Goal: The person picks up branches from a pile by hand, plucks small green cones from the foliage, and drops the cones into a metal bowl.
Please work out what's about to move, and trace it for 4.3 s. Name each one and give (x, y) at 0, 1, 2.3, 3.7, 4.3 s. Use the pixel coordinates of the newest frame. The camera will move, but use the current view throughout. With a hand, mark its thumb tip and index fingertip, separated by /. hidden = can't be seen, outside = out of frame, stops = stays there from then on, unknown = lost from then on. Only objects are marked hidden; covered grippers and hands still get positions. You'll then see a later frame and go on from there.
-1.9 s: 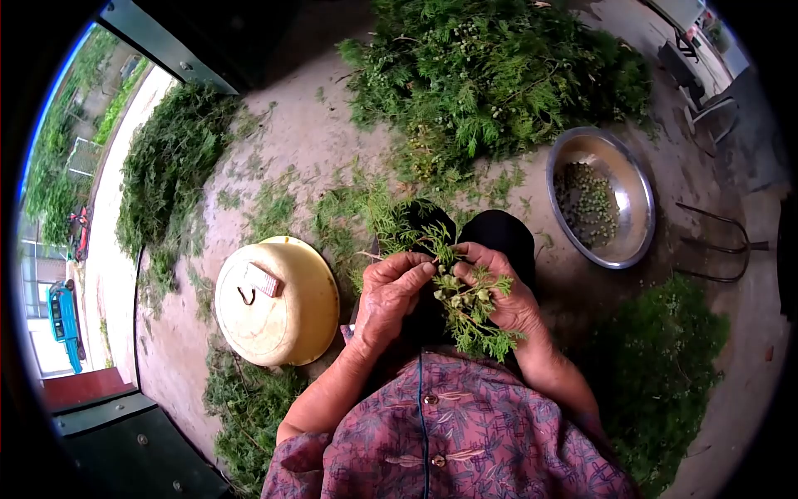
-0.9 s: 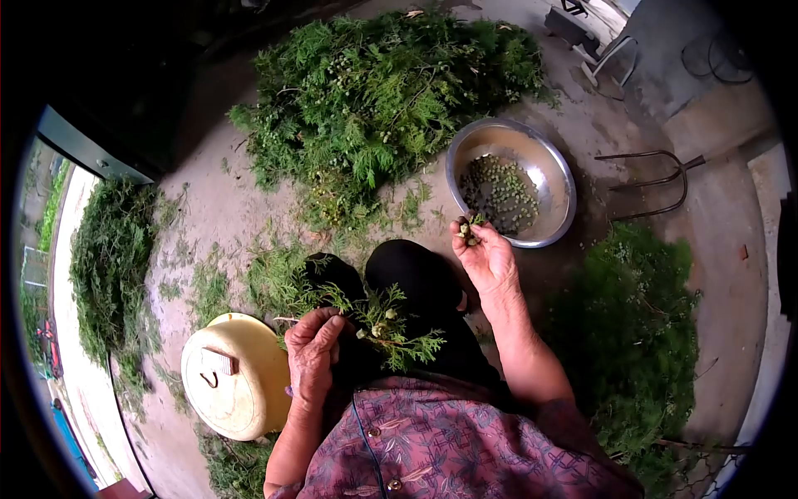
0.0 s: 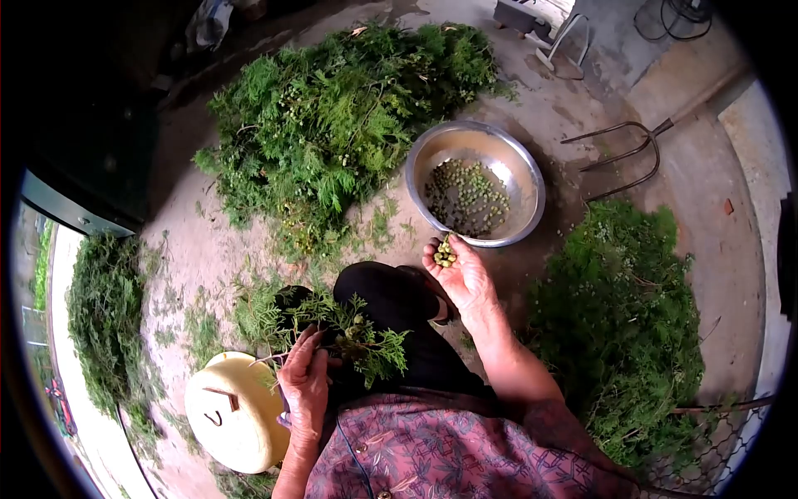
leafy cypress branch with cones: (330, 334) (305, 329) (343, 338) (310, 332) (317, 303)
left hand: (322, 352)/(319, 332) (286, 348)/(319, 331) (373, 304)/(388, 288) (330, 349)/(328, 339) (338, 322)/(331, 313)
right hand: (453, 237)/(446, 238) (320, 349)/(315, 339) (409, 273)/(381, 294) (351, 331)/(354, 324) (357, 298)/(353, 289)

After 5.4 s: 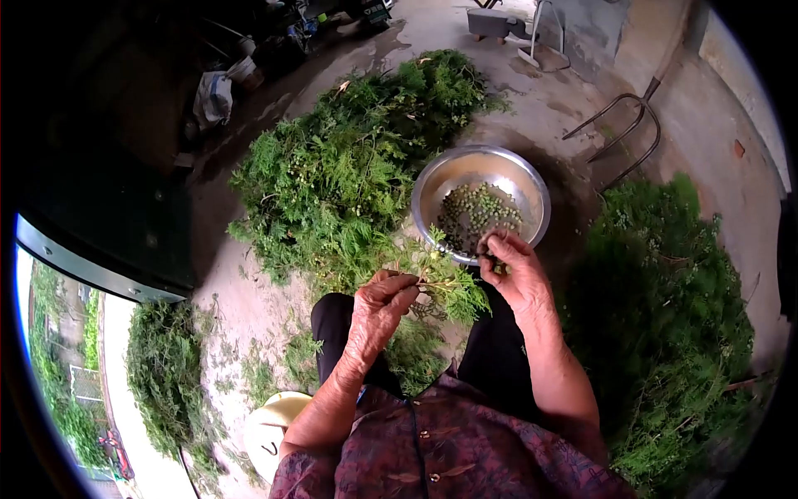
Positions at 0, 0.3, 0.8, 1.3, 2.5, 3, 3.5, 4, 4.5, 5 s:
leafy cypress branch with cones: (426, 282) (429, 271) (414, 212) (415, 173) (416, 173) (362, 174) (317, 204) (319, 224) stops
handful of green cones: (496, 262) (485, 237) (469, 204) (456, 180) hidden (491, 200) hidden hidden hidden hidden
left hand: (414, 296)/(417, 285) (413, 285)/(414, 270) (406, 223)/(407, 217) (408, 181)/(408, 179) (408, 172)/(410, 178) (351, 177)/(354, 176) (312, 206)/(314, 201) (305, 216)/(306, 212) stops
right hand: (493, 239)/(491, 238) (451, 247)/(451, 253) (419, 204)/(419, 195) (447, 164)/(446, 163) (421, 171)/(418, 170) (483, 187)/(483, 187) (477, 237)/(476, 237) (467, 232)/(463, 228) (475, 212)/(477, 212) (463, 231)/(461, 230)

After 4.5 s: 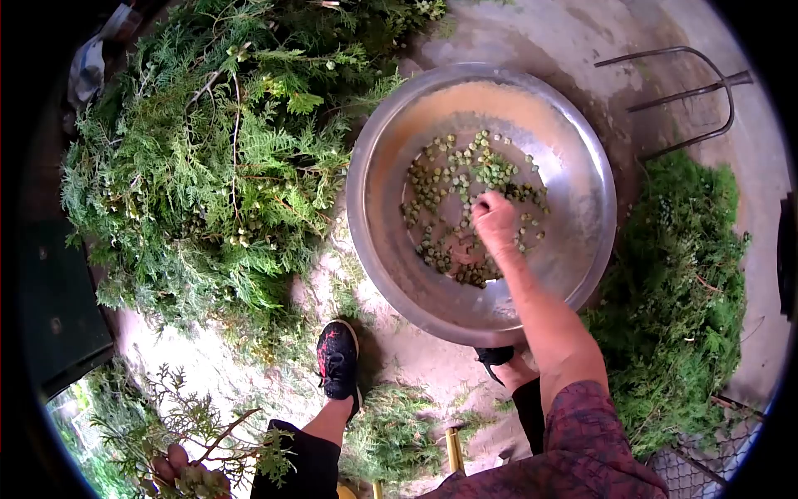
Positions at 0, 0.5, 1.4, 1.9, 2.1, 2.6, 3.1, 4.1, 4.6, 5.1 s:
leafy cypress branch with cones: (187, 443) (192, 444) (174, 441) (195, 483) (188, 459) (137, 442) outside outside outside outside
small sprig with blue-green cones: hidden hidden hidden hidden hidden hidden (475, 186) outside outside outside
left hand: (159, 461)/(150, 422) (160, 460)/(149, 423) (166, 461)/(153, 427) (180, 491)/(162, 449) (172, 477)/(164, 447) (165, 481)/(146, 440) outside outside outside outside
right hand: (475, 203)/(479, 202) (453, 241)/(448, 238) (488, 165)/(482, 160) (527, 176)/(524, 177) (510, 192)/(509, 196) (486, 175)/(482, 166) (504, 197)/(496, 187) outside outside outside

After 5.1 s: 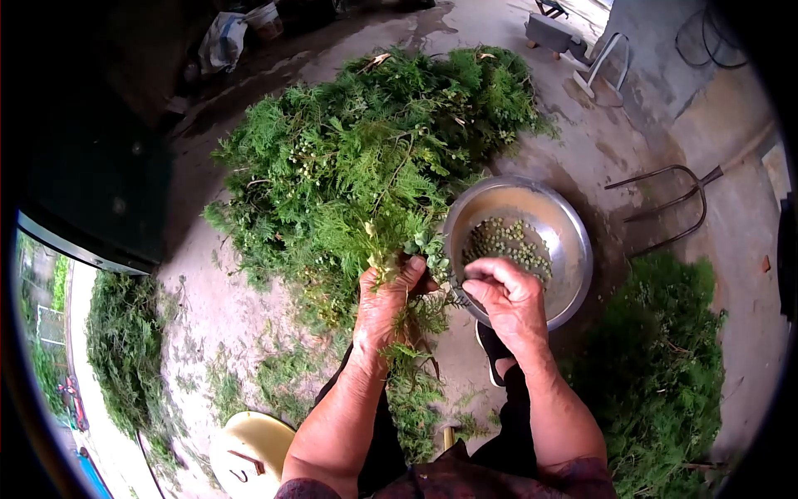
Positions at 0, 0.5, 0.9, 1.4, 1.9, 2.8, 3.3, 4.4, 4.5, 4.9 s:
leafy cypress branch with cones: (384, 262) (413, 267) (424, 269) (410, 271) (418, 270) (426, 272) (435, 271) (416, 268) (427, 272) (442, 275)
small sprig with blue-green cones: (429, 249) (461, 257) (467, 263) (461, 256) (476, 265) (484, 270) (470, 276) (470, 270) (476, 268) (473, 264)
left hand: (419, 258)/(421, 262) (452, 269)/(453, 270) (459, 275)/(457, 275) (456, 271)/(453, 275) (462, 279)/(457, 269) (471, 288)/(473, 275) (465, 293)/(466, 285) (461, 273)/(458, 265) (477, 284)/(468, 263) (487, 287)/(484, 279)
right hand: (465, 284)/(470, 266) (455, 282)/(468, 255) (470, 279)/(465, 263) (510, 254)/(502, 257) (500, 260)/(489, 263) (515, 259)/(506, 263) (473, 285)/(478, 265) (518, 253)/(512, 253) (509, 257)/(504, 255) (497, 265)/(492, 261)

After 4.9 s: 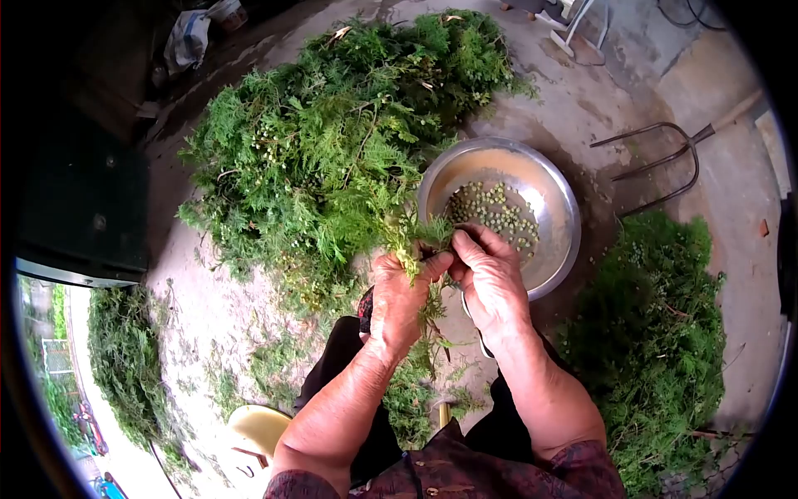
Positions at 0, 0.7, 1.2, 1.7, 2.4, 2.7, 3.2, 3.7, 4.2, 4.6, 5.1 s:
leafy cypress branch with cones: (399, 249) (383, 251) (392, 238) (367, 237) (380, 241) (387, 245) (386, 239) (400, 247) (413, 247) (418, 253) (421, 252)
left hand: (451, 259)/(447, 251) (425, 244)/(433, 243) (415, 257)/(420, 226) (391, 243)/(390, 230) (409, 252)/(416, 244) (411, 252)/(417, 244) (399, 243)/(405, 251) (428, 264)/(432, 253) (421, 254)/(428, 242) (418, 257)/(435, 254) (418, 259)/(436, 267)
right hand: (461, 234)/(456, 229) (542, 200)/(535, 197) (458, 239)/(460, 222) (426, 278)/(419, 277) (424, 246)/(424, 224) (434, 244)/(427, 226) (472, 223)/(468, 206) (435, 243)/(437, 226) (438, 237)/(444, 227) (443, 234)/(443, 233) (447, 239)/(450, 241)

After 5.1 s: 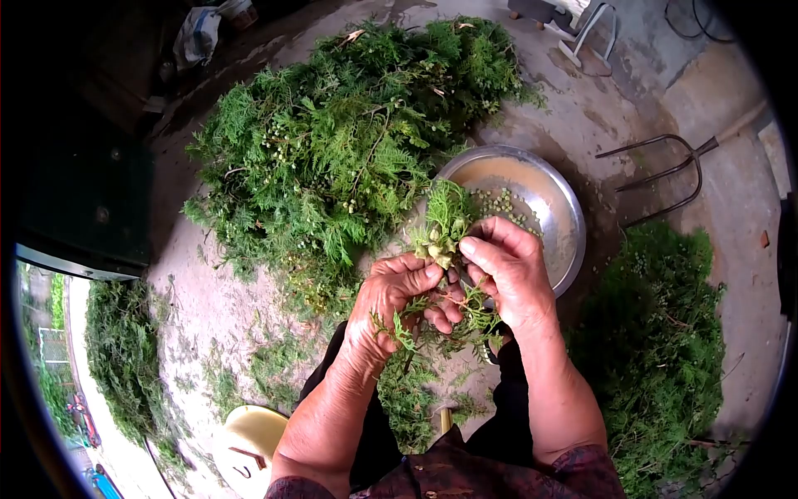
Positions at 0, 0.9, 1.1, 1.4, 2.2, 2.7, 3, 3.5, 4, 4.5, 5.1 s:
leafy cypress branch with cones: (441, 256) (426, 247) (415, 243) (411, 242) (423, 240) (429, 245) (437, 245) (446, 245) (435, 262) (417, 360) outside
handful of green cones: hidden (506, 235) (507, 247) hidden hidden hidden (485, 240) (478, 256) (460, 274) (462, 364) outside
left hand: (439, 262)/(454, 271) (419, 250)/(435, 254) (413, 240)/(426, 247) (412, 246)/(422, 254) (427, 252)/(442, 260) (436, 261)/(446, 276) (434, 258)/(437, 281) (446, 269)/(435, 281) (437, 283)/(427, 292) (421, 370)/(419, 377) outside
right hand: (467, 243)/(469, 246) (524, 212)/(504, 214) (526, 212)/(499, 215) (428, 277)/(432, 244) (453, 248)/(455, 227) (450, 248)/(449, 232) (496, 226)/(486, 219) (440, 263)/(458, 239) (437, 282)/(443, 258) (464, 371)/(457, 358) outside

